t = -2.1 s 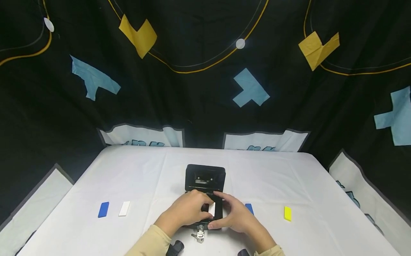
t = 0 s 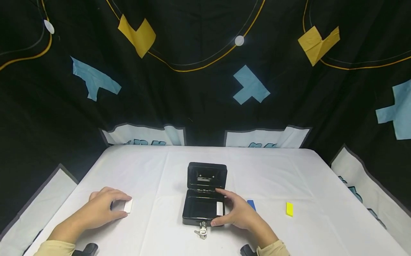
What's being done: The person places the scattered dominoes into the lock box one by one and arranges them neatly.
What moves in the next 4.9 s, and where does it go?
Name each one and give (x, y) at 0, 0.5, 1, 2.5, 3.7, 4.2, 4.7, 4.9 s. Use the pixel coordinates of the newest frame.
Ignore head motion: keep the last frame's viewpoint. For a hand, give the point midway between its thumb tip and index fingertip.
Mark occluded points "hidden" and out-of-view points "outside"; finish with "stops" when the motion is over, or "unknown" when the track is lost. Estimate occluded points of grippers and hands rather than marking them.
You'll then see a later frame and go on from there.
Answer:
white domino: (128, 206) (137, 201) (164, 199) (214, 208) stops
blue domino: (107, 207) (107, 207) (107, 207) (107, 207) hidden (107, 207) (115, 204) (124, 200)
left hand: (126, 206) (135, 201) (162, 199) (209, 206) (132, 200) (107, 207) (115, 202) (125, 200)

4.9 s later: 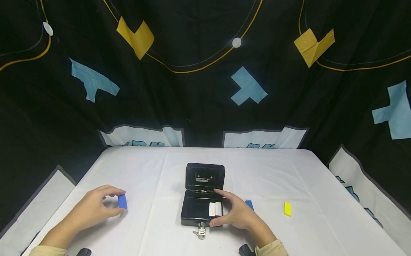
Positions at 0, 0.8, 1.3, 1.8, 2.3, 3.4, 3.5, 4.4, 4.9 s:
blue domino: (122, 201) (167, 195) (200, 204) (206, 208) stops
pink domino: hidden hidden hidden hidden hidden hidden (238, 208) (238, 208) (230, 199)
left hand: (123, 200) (165, 194) (196, 203) (202, 207) (201, 200) (190, 199) stops

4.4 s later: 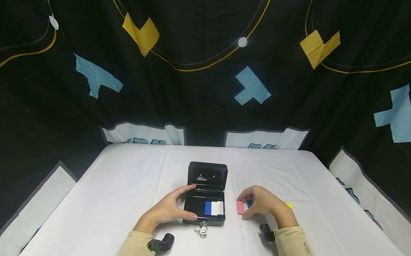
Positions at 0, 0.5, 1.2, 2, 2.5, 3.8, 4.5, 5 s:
pink domino: (240, 207) (232, 198) (192, 203) (188, 205) stops
blue domino: (249, 204) (249, 204) (249, 204) (249, 204) hidden (247, 203) (219, 195) (198, 204)
right hand: (235, 209) (226, 199) (188, 205) (184, 204) (208, 200) (241, 203) (213, 196) (193, 205)

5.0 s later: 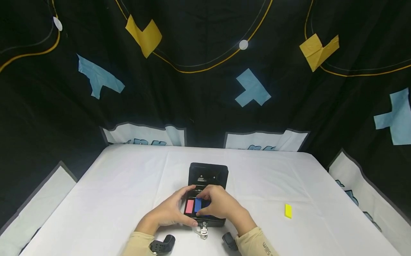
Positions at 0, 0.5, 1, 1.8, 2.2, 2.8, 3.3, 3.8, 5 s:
yellow domino: (288, 210) (288, 210) (288, 210) (288, 210) (288, 210) (288, 210) (289, 210) (282, 206) (221, 197)
right hand: (193, 206) (190, 208) (191, 207) (213, 192) (241, 195) (278, 205) (279, 210) (272, 206) (212, 198)

